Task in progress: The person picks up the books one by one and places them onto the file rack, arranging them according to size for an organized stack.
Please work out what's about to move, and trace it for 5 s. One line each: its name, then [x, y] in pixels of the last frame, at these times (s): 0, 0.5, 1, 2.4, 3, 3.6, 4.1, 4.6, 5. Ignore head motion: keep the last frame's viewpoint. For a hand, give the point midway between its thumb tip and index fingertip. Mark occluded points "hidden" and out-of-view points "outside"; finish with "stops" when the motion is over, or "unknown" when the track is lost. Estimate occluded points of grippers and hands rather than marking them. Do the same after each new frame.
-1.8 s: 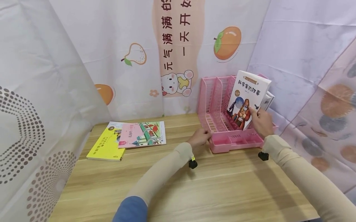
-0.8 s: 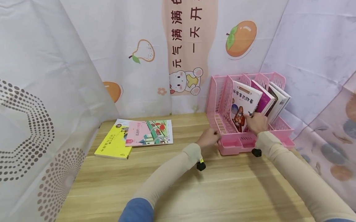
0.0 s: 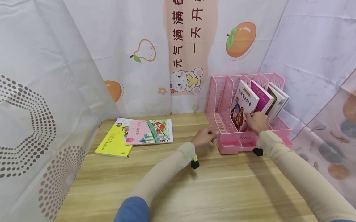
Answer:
pink book with green house cover: [150, 132] [150, 132] [150, 132] [148, 132] [148, 130] [147, 129] [150, 128] [165, 123] [172, 129]
left hand: [221, 136] [199, 128] [180, 130] [155, 142] [153, 139] [154, 135] [152, 132] [161, 129] [165, 132]
right hand: [253, 118] [237, 115] [221, 115] [189, 123] [193, 127] [196, 130] [196, 131] [195, 126] [190, 134]

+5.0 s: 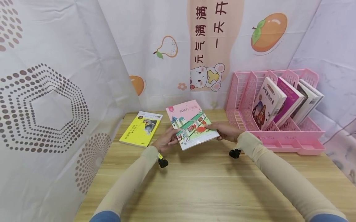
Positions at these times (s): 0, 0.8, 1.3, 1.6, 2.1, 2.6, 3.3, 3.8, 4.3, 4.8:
pink book with green house cover: [191, 124] [195, 119] [207, 107] [215, 103] [234, 95] [248, 92] [266, 92] [282, 88] [293, 87] [285, 95]
left hand: [184, 127] [188, 130] [187, 129] [190, 129] [195, 130] [199, 130] [212, 132] [219, 132] [232, 133] [244, 134]
right hand: [209, 129] [209, 131] [219, 123] [228, 122] [240, 114] [251, 111] [267, 116] [278, 114] [288, 113] [286, 119]

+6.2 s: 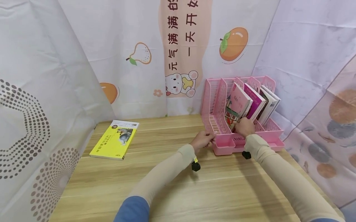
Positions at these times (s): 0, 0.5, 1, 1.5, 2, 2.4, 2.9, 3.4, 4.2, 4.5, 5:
yellow book: [115, 140] [115, 140] [115, 140] [115, 140] [115, 140] [114, 138] [115, 139] [117, 138] [133, 140] [138, 140] [137, 137]
left hand: [220, 137] [219, 139] [193, 135] [174, 133] [154, 134] [137, 138] [118, 146] [113, 148] unknown
right hand: [241, 126] [240, 126] [225, 117] [207, 119] [191, 124] [183, 129] [183, 132] [184, 135] [189, 134] stops

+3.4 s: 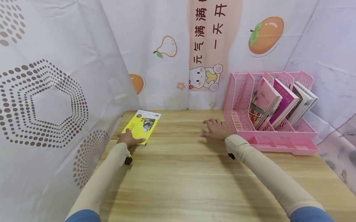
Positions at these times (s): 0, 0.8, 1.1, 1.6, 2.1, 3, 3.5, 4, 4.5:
yellow book: [141, 126] [156, 129] [160, 130] [160, 127] [159, 125] [159, 124] [159, 123] [167, 121] [179, 126]
right hand: [205, 129] [210, 128] [211, 128] [211, 128] [212, 128] [213, 128] [212, 129] [211, 126] [201, 127]

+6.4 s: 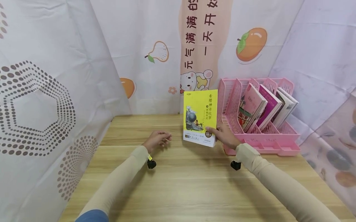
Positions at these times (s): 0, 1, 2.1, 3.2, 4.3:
yellow book: [200, 117] [220, 106] [249, 95] [254, 100] [235, 107]
left hand: [174, 136] [181, 136] [216, 137] [233, 137] [232, 138]
right hand: [209, 126] [225, 118] [248, 111] [256, 115] [243, 121]

